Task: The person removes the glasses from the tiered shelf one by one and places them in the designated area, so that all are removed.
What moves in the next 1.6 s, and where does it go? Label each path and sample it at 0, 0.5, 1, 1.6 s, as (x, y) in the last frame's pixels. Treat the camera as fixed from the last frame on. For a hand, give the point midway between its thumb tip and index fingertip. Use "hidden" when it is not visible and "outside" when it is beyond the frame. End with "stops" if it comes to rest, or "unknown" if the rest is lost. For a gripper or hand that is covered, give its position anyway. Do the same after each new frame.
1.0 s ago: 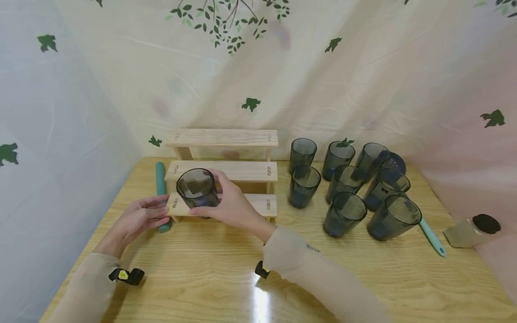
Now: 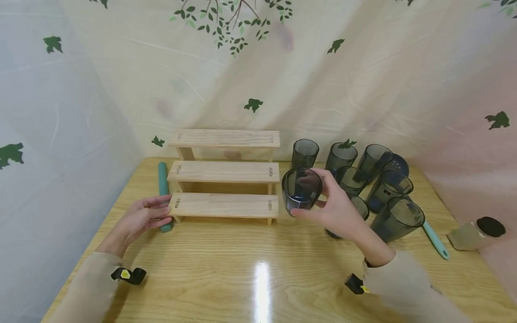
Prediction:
smoky gray drinking glass: (301, 190) (297, 209) (299, 212) (302, 214)
right hand: (300, 190) (297, 208) (298, 211) (301, 210)

